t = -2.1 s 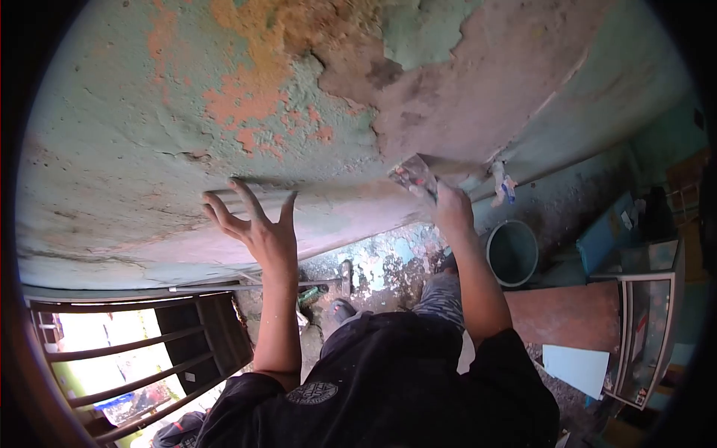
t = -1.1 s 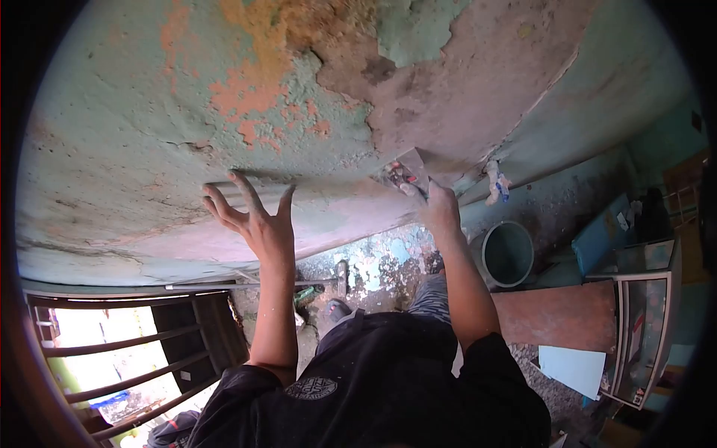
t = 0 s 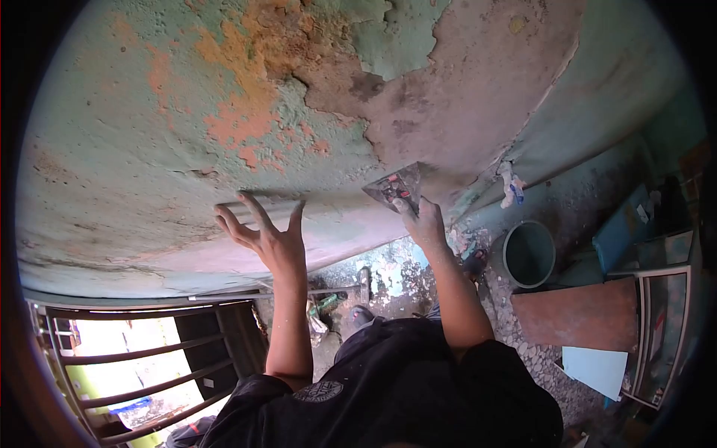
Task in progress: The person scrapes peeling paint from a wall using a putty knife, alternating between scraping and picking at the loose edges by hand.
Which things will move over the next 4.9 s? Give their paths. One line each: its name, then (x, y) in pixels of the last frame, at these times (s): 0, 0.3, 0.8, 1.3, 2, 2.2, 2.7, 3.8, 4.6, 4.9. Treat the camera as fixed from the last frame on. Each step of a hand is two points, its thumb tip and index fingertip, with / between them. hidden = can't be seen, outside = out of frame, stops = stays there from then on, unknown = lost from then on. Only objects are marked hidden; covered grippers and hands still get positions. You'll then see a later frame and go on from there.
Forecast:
metal putty knife with sticker: (401, 193) (401, 192) (405, 190) (409, 188) (401, 191) (399, 190) (404, 189) (417, 231) (393, 244) (415, 258)
right hand: (395, 203)/(402, 201) (396, 203)/(406, 201) (398, 199)/(409, 197) (399, 200)/(410, 194) (393, 203)/(399, 201) (392, 199)/(398, 196) (394, 197)/(400, 203) (420, 238)/(424, 243) (392, 271)/(400, 246) (410, 283)/(428, 264)

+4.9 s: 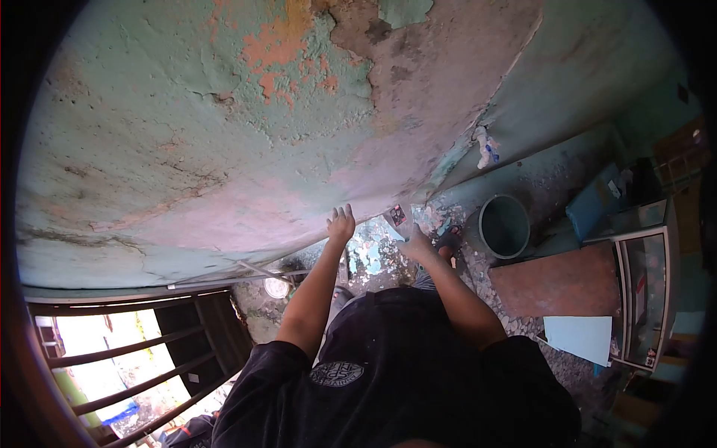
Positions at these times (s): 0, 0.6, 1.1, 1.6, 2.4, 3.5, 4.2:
metal putty knife with sticker: (399, 220) (415, 179) (411, 133) (389, 148) (432, 156) (409, 131) (417, 129)
left hand: (353, 207)/(345, 203) (308, 235)/(309, 227) (328, 175)/(297, 149) (332, 186)/(299, 150) (263, 160)/(227, 124) (268, 158)/(226, 124) (271, 153)/(228, 122)
right hand: (396, 243)/(412, 225) (421, 191)/(422, 192) (418, 139)/(430, 142) (394, 152)/(375, 166) (437, 163)/(439, 168) (412, 140)/(430, 147) (422, 135)/(443, 139)

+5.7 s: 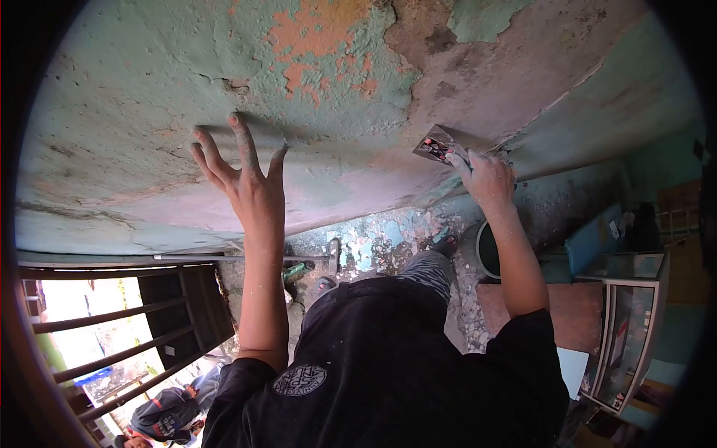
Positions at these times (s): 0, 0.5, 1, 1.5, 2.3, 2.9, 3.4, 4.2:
metal putty knife with sticker: (443, 149) (428, 147) (435, 151) (436, 151) (425, 152) stops
right hand: (451, 159)/(470, 161) (438, 154)/(456, 154) (445, 161)/(462, 164) (444, 160)/(463, 165) (431, 160)/(445, 163) (436, 160)/(456, 168) (440, 158)/(457, 164) (434, 160)/(450, 167)

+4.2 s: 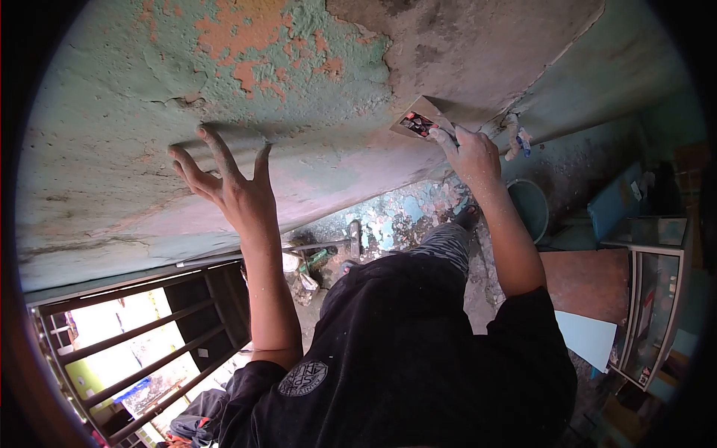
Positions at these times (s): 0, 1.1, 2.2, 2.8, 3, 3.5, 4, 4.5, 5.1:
metal putty knife with sticker: (426, 123) (440, 130) (417, 111) (400, 113) (400, 127) (414, 137) (375, 96) (388, 85) (425, 181)
right hand: (433, 133)/(453, 138) (442, 139)/(452, 150) (428, 119)/(457, 120) (411, 124)/(442, 122) (408, 137)/(436, 142) (417, 150)/(424, 152) (385, 107)/(409, 122) (388, 99)/(399, 114) (434, 215)/(434, 208)

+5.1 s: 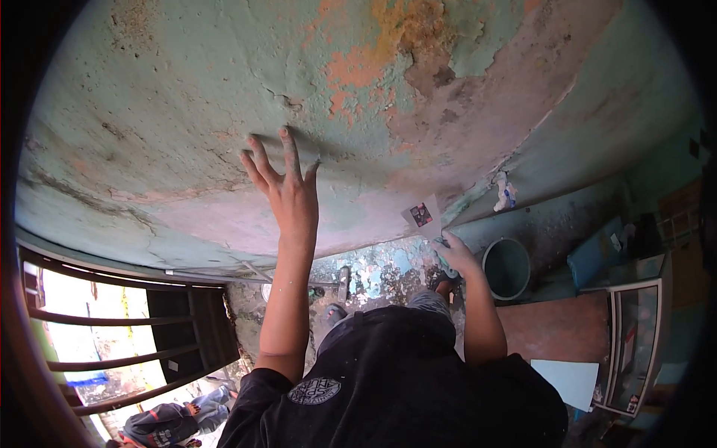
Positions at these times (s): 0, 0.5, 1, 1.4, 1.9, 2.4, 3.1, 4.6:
metal putty knife with sticker: (427, 222) (391, 258) (375, 210) (383, 209) (383, 205) (382, 201) (392, 229) (396, 287)
left hand: (316, 170)/(288, 131) (287, 200)/(263, 172) (296, 200)/(275, 164) (300, 198)/(274, 164) (304, 194)/(275, 162) (303, 197)/(272, 164) (301, 195)/(273, 163) (302, 153)/(299, 142)
right hand: (432, 251)/(432, 247) (391, 273)/(395, 276) (373, 218)/(369, 227) (381, 218)/(382, 224) (383, 212)/(385, 213) (383, 209)/(388, 215) (389, 239)/(386, 253) (394, 301)/(410, 281)

